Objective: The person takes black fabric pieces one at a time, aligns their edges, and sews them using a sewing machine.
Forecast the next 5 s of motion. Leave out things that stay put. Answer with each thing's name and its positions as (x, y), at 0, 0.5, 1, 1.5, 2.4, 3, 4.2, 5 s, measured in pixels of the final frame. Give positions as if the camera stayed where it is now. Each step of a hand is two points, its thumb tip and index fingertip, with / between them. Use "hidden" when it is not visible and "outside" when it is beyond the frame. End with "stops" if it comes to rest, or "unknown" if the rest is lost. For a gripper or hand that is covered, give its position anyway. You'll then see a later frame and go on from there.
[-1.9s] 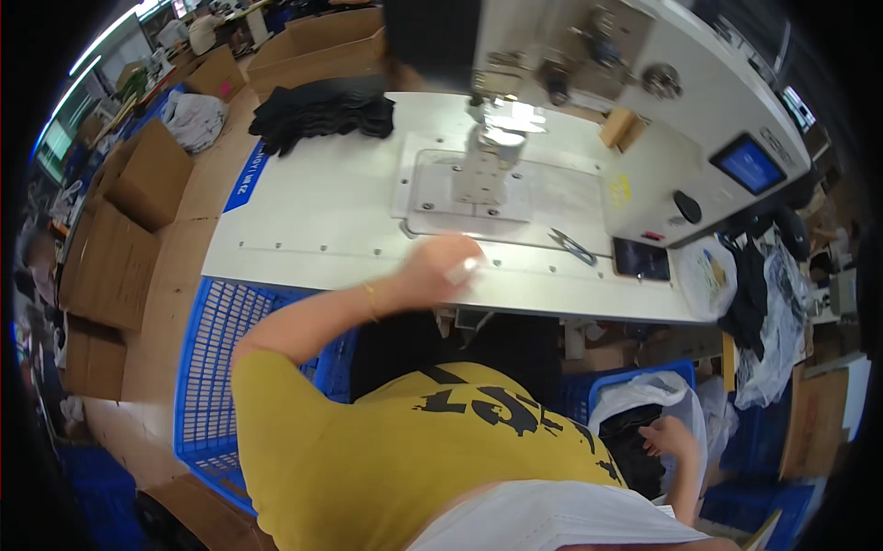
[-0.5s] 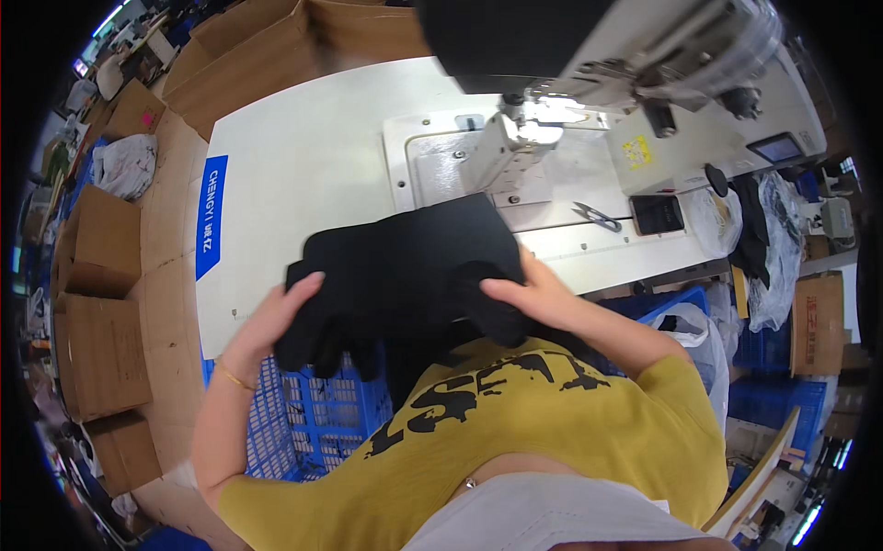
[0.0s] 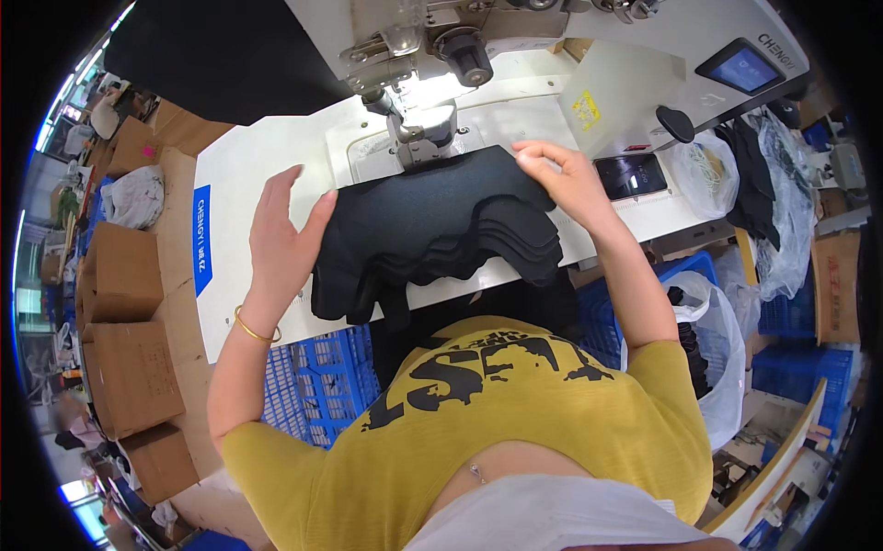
stack of black fabric pieces: (430, 231) (398, 246) stops
black fabric piece: hidden (432, 197) (367, 172) (373, 163) (380, 134) (369, 115) (377, 189) (389, 186)
left hand: (332, 201)/(301, 180) (436, 218)/(426, 165) (388, 128)/(388, 129) (390, 132)/(391, 140) (373, 170)/(391, 151) (367, 133)/(372, 125) (373, 140)/(374, 139) (382, 154)/(364, 125)
right hand: (524, 165)/(520, 166) (477, 205)/(495, 198) (423, 175)/(420, 192) (423, 178)/(424, 198) (416, 171)/(414, 190) (421, 201)/(420, 207) (408, 191)/(400, 208) (429, 189)/(432, 217)

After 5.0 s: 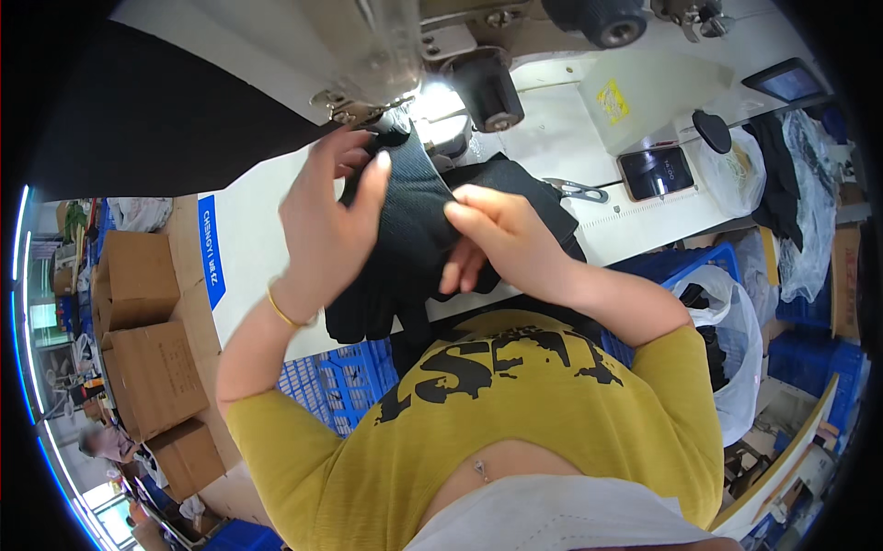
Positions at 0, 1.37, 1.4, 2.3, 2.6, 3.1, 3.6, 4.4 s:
black fabric piece: (403, 220) (347, 141) (346, 142) (302, 180) (268, 239) stops
black fabric piece: hidden hidden hidden hidden (426, 258) (385, 198) (388, 194) (382, 155)
left hand: (393, 174)/(369, 142) (368, 157)/(387, 136) (367, 156)/(389, 135) (318, 205)/(286, 160) (369, 192)/(364, 164) (398, 138)/(397, 135) (376, 162)/(377, 152) (389, 187)/(402, 166)
right hand: (448, 213)/(452, 241) (456, 218)/(450, 228) (457, 217)/(452, 227) (503, 203)/(515, 164) (504, 230)/(506, 209) (434, 190)/(430, 211) (450, 196)/(440, 218) (444, 193)/(430, 218)

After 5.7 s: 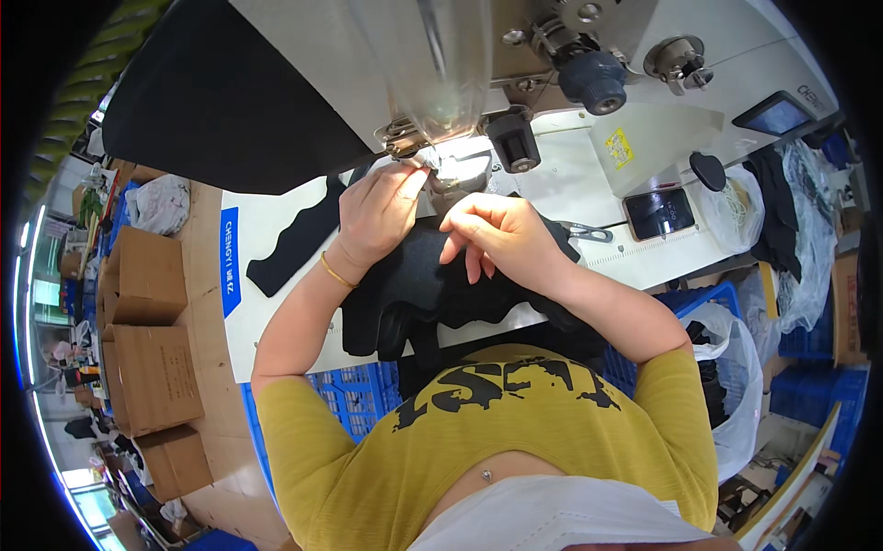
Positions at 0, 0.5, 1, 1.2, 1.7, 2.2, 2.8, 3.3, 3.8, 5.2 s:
black fabric piece: (370, 171) (404, 168) (337, 194) (404, 267) (414, 293) (408, 267) (421, 294) (390, 292) (244, 360) (410, 327)
left hand: (413, 181)/(421, 169) (406, 170)/(401, 155) (290, 207)/(299, 176) (353, 276)/(369, 233) (443, 238)/(443, 249) (405, 210)/(409, 218) (439, 227)/(433, 236) (368, 236)/(359, 248) (145, 319)/(149, 299) (332, 283)/(361, 237)
right hand: (457, 219)/(450, 237) (459, 226)/(453, 244) (471, 263)/(460, 268) (447, 284)/(435, 281) (464, 293)/(465, 290) (465, 266)/(489, 295) (448, 270)/(476, 277) (443, 300)/(465, 312) (390, 382)/(370, 267) (482, 365)/(462, 353)

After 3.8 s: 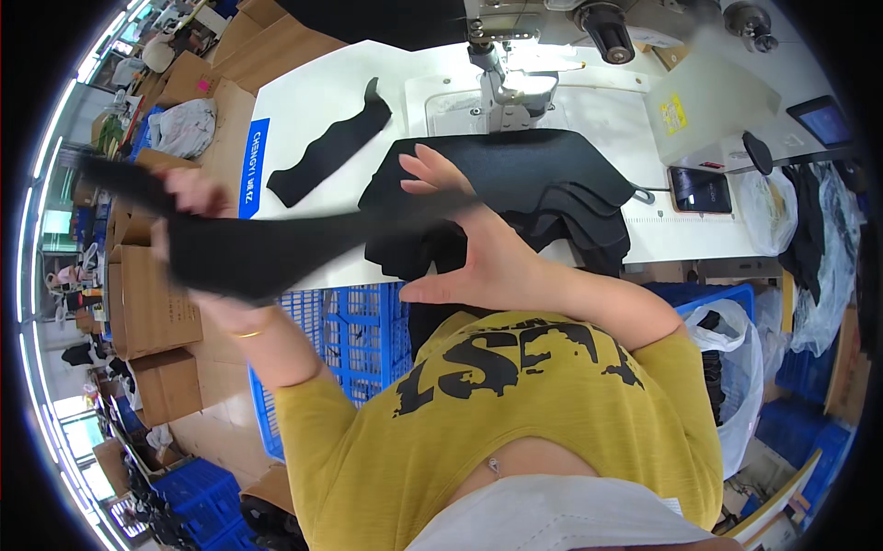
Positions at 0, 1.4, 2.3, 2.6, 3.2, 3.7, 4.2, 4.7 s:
black fabric piece: (255, 251) (446, 229) (467, 171) (471, 157) (467, 154) (489, 122) (463, 91) (430, 73)
left hand: (156, 195)/(165, 175) (374, 168)/(406, 139) (468, 150)/(453, 113) (487, 103)/(481, 103) (477, 87)/(476, 88) (482, 201)/(499, 152) (455, 151)/(484, 121) (443, 105)/(472, 82)
right hand: (416, 288)/(418, 156) (516, 287)/(494, 275) (505, 156)/(494, 139) (506, 159)/(524, 188) (503, 149)/(524, 176) (527, 166)/(525, 189) (513, 122)/(508, 147) (514, 133)/(505, 153)

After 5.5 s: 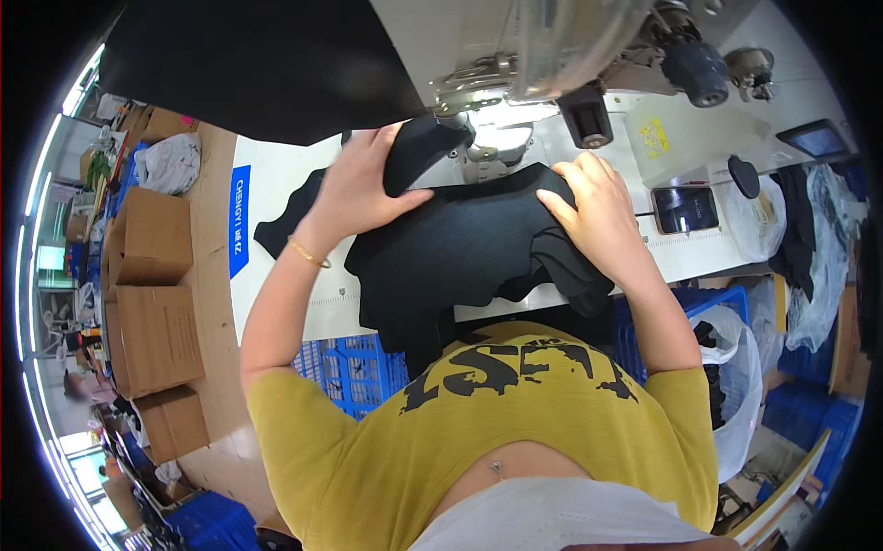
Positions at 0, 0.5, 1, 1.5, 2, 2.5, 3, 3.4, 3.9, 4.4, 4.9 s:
black fabric piece: (411, 152) (315, 199) stops
black fabric piece: hidden (456, 225) (433, 192) (439, 181) (437, 150) (366, 155) (367, 143) (355, 194) (450, 217) (448, 219) (451, 179)
left hand: (415, 198)/(399, 117) (466, 189)/(464, 174) (448, 137)/(449, 133) (420, 145)/(415, 130) (454, 213)/(472, 194) (444, 155)/(461, 141) (443, 146)/(450, 135) (338, 143)/(333, 131) (453, 143)/(456, 145) (457, 137)/(456, 142) (462, 236)/(469, 210)
right hand: (546, 193)/(563, 173) (511, 202)/(516, 193) (482, 170)/(489, 195) (498, 194)/(491, 216) (485, 182)/(481, 217) (484, 182)/(478, 209) (475, 209)/(470, 225) (427, 292)/(407, 263) (477, 205)/(470, 209) (477, 198)/(469, 203) (500, 209)/(499, 238)

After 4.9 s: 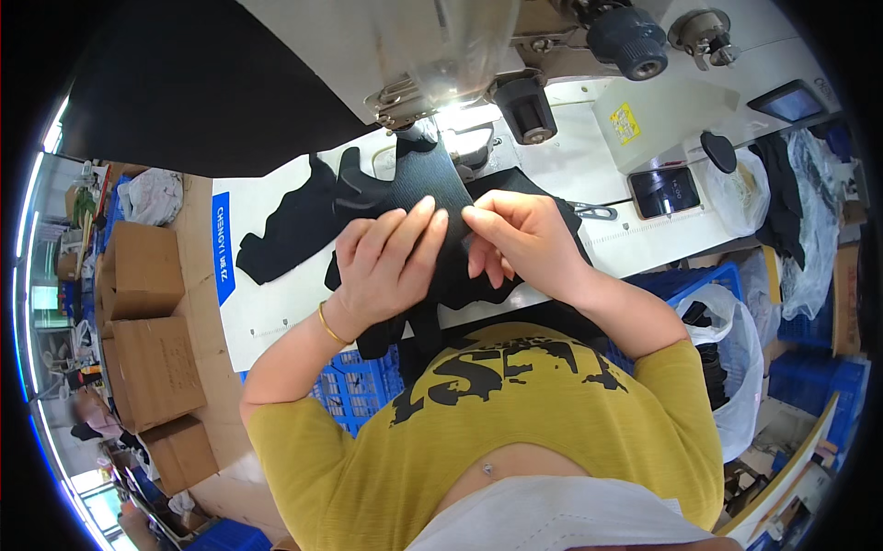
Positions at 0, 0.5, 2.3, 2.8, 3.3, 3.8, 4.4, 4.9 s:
black fabric piece: (414, 190) (380, 156) hidden hidden hidden (288, 230) stops
black fabric piece: hidden hidden (385, 216) (383, 210) (337, 219) (388, 172) (346, 156) (354, 152)
left hand: (436, 244)/(439, 218) (396, 184)/(419, 159) (423, 157)/(423, 150) (411, 154)/(421, 149) (228, 206)/(225, 186) (424, 219)/(441, 199) (406, 158)/(420, 146) (352, 151)/(342, 137)
right hand: (470, 213)/(472, 243) (453, 185)/(450, 206) (458, 190)/(455, 205) (456, 186)/(455, 202) (473, 213)/(464, 233) (458, 198)/(454, 228) (459, 196)/(448, 216) (452, 211)/(446, 230)

